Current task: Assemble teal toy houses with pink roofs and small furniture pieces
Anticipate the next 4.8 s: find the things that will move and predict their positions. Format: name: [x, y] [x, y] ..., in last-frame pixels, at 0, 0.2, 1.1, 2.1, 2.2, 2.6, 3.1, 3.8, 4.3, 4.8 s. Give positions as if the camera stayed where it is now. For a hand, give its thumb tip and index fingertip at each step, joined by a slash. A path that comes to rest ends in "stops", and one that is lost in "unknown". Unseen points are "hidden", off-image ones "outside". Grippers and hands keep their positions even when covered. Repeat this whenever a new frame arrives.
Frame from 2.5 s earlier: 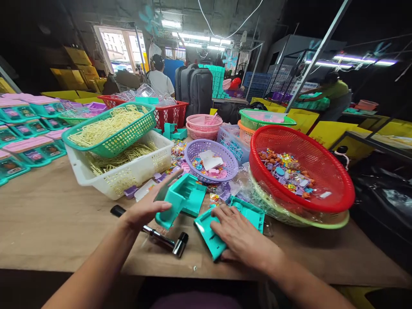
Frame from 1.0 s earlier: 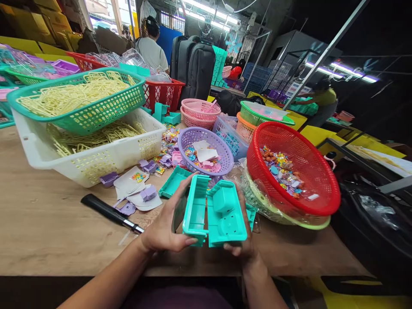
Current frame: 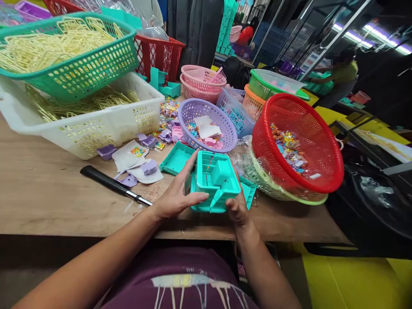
teal toy house body: [206, 179] [206, 178] [205, 180] [206, 181] [209, 175] [205, 183] [209, 193] [207, 193] [200, 182] [201, 197]
teal toy house wall panel: [225, 182] [226, 182] [222, 181] [221, 181] [224, 177] [228, 188] hidden hidden [217, 192] [217, 198]
left hand: [208, 195]/[199, 150] [209, 193]/[200, 150] [211, 196]/[197, 152] [204, 189]/[201, 155] [208, 193]/[205, 155] [199, 203]/[195, 164] [211, 210]/[214, 174] [208, 210]/[203, 173] [209, 203]/[182, 143] [205, 213]/[192, 179]
right hand: [228, 199]/[225, 160] [228, 194]/[225, 161] [227, 191]/[222, 164] [214, 203]/[227, 163] [208, 204]/[238, 162] [217, 197]/[232, 152] [198, 217]/[207, 174] [219, 196]/[210, 165] [244, 175]/[219, 161] [231, 192]/[218, 181]

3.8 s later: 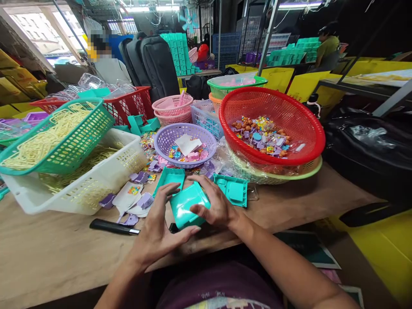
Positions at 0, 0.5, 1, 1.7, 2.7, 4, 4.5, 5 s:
teal toy house body: [190, 206] [182, 199] [188, 211] [195, 211] [184, 209] [193, 213] [191, 213] [183, 213]
teal toy house wall panel: hidden [200, 202] [201, 208] [202, 217] hidden hidden hidden hidden
left hand: [198, 222]/[184, 189] [191, 215]/[151, 173] [192, 226]/[176, 199] [191, 200]/[199, 187] [206, 222]/[175, 189] [204, 219]/[196, 204] [203, 224]/[188, 200] [193, 216]/[181, 198]
right hand: [191, 206]/[187, 180] [220, 177]/[200, 172] [213, 197]/[204, 190] [214, 191]/[206, 193] [170, 238]/[166, 199] [189, 192]/[185, 200] [187, 189]/[178, 194] [178, 192]/[174, 192]

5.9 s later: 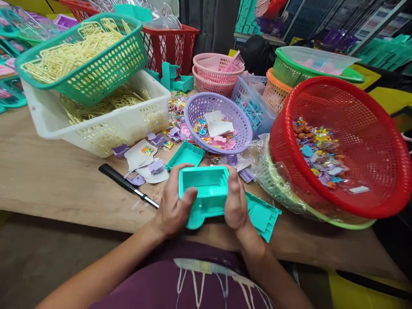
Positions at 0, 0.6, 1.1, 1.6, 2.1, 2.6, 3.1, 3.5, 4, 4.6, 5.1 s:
teal toy house body: [203, 192] [134, 213] [79, 242] [131, 194] [169, 201] [166, 201] [171, 200] [172, 201] [175, 198] stops
teal toy house wall panel: [207, 207] [143, 216] [91, 240] [138, 193] [177, 201] [171, 202] [177, 200] [179, 202] [180, 195] [183, 196] [183, 198]
small hammer with black handle: [133, 189] [133, 189] [152, 195] [207, 175] [217, 187] [220, 179] [214, 187] [200, 191] [211, 242] [234, 229] [204, 214]
left hand: [192, 189]/[191, 167] [98, 222]/[114, 166] [48, 240]/[84, 197] [113, 197]/[124, 188] [159, 194]/[156, 177] [175, 219]/[140, 173] [177, 213]/[147, 173] [182, 229]/[145, 175] [187, 227]/[147, 174] [187, 221]/[148, 176] [189, 223]/[147, 176]
right hand: [235, 178]/[215, 172] [205, 184]/[188, 189] [144, 201]/[145, 201] [195, 181]/[194, 174] [210, 189]/[207, 181] [212, 180]/[206, 166] [212, 183]/[195, 169] [197, 190]/[178, 175] [225, 230]/[199, 221] [238, 217]/[221, 201] [211, 205]/[188, 191]

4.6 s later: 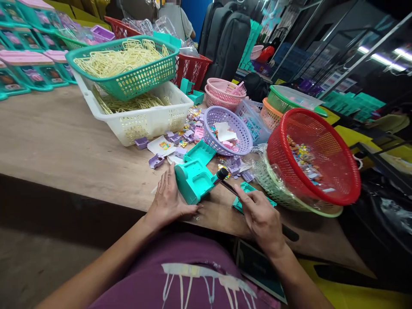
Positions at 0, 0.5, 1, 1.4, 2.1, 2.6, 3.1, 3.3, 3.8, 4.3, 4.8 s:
teal toy house body: [194, 181] [194, 181] [192, 180] [198, 182] [191, 180] [197, 178] [202, 178] stops
small hammer with black handle: [248, 201] [227, 185] [235, 199] [246, 212] [231, 215] [230, 201] stops
small purple toy furniture piece: [180, 153] [180, 153] [180, 153] [180, 153] hidden hidden hidden hidden hidden [189, 152] [177, 159]
left hand: [201, 204]/[174, 160] [203, 205]/[174, 160] [195, 203]/[176, 155] [181, 199]/[189, 202] [176, 186]/[188, 157] [180, 186]/[186, 154] [188, 152]/[196, 139] [175, 137]/[179, 131] [181, 148]/[184, 151] [184, 157]/[189, 159] [200, 135]/[200, 136]
right hand: [246, 199]/[237, 181] [227, 186]/[215, 169] [235, 203]/[231, 186] [246, 214]/[241, 199] [225, 218]/[217, 210] [228, 203]/[224, 202] [222, 167]/[216, 167] [229, 159]/[223, 161] [196, 143]/[191, 142] [201, 148]/[199, 150] [203, 139]/[207, 137]

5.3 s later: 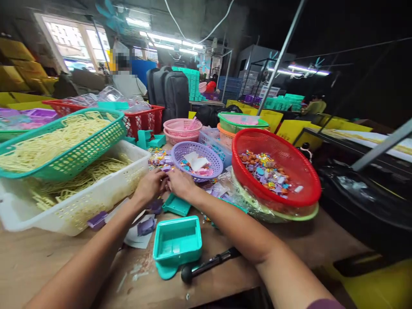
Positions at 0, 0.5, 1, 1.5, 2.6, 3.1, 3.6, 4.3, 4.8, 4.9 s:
teal toy house body: [177, 243] [180, 244] [185, 235] [187, 234] [180, 226] [187, 240] [194, 229] [184, 230] stops
small purple toy furniture piece: [146, 226] [146, 226] [146, 226] [146, 226] [146, 226] [140, 208] [225, 213] [198, 244] [195, 255] [198, 256]
tiny lilac plastic pin: hidden [199, 190] [191, 237] [188, 239] hidden hidden hidden hidden hidden hidden
left hand: [168, 178]/[168, 181] [168, 257]/[171, 249] [167, 226]/[169, 244] [176, 227]/[178, 243] [195, 236]/[190, 236] [123, 227]/[126, 217] [199, 259]/[195, 229] [184, 249]/[185, 253] [182, 256]/[184, 265] [182, 260]/[185, 266]
right hand: [168, 180]/[170, 178] [197, 193]/[196, 195] [191, 238]/[191, 241] [191, 240]/[190, 243] [153, 225]/[154, 222] [140, 217]/[140, 211] [216, 215]/[211, 208] [200, 254]/[197, 237] [197, 259]/[191, 246] [197, 262]/[192, 247]

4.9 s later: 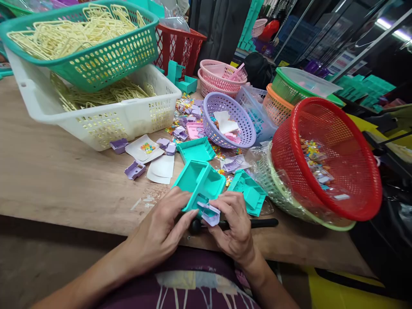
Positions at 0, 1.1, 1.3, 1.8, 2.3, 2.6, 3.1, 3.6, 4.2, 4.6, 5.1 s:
teal toy house body: [199, 187] [195, 191] [196, 191] [199, 191] [204, 188] [203, 188] [197, 183] [196, 184] [196, 182] [194, 181] [195, 177]
small purple toy furniture piece: [210, 214] [207, 215] [209, 212] [212, 218] [212, 219] [213, 211] [196, 206] [194, 204] [196, 204] [196, 201] [195, 200]
left hand: [196, 212]/[197, 218] [194, 219]/[200, 220] [194, 221]/[202, 220] [204, 216]/[198, 229] [206, 214]/[198, 224] [217, 222]/[204, 217] [195, 214]/[195, 201] [192, 208]/[189, 203] [198, 208]/[191, 203] [190, 208]/[189, 202] [190, 203]/[201, 192]
right hand: [207, 218]/[208, 204] [213, 218]/[207, 207] [212, 216]/[210, 205] [215, 223]/[215, 213] [213, 222]/[213, 217] [214, 219]/[215, 210] [199, 210]/[198, 191] [197, 209]/[198, 192] [200, 206]/[199, 194] [201, 206]/[200, 193] [198, 201]/[201, 189]

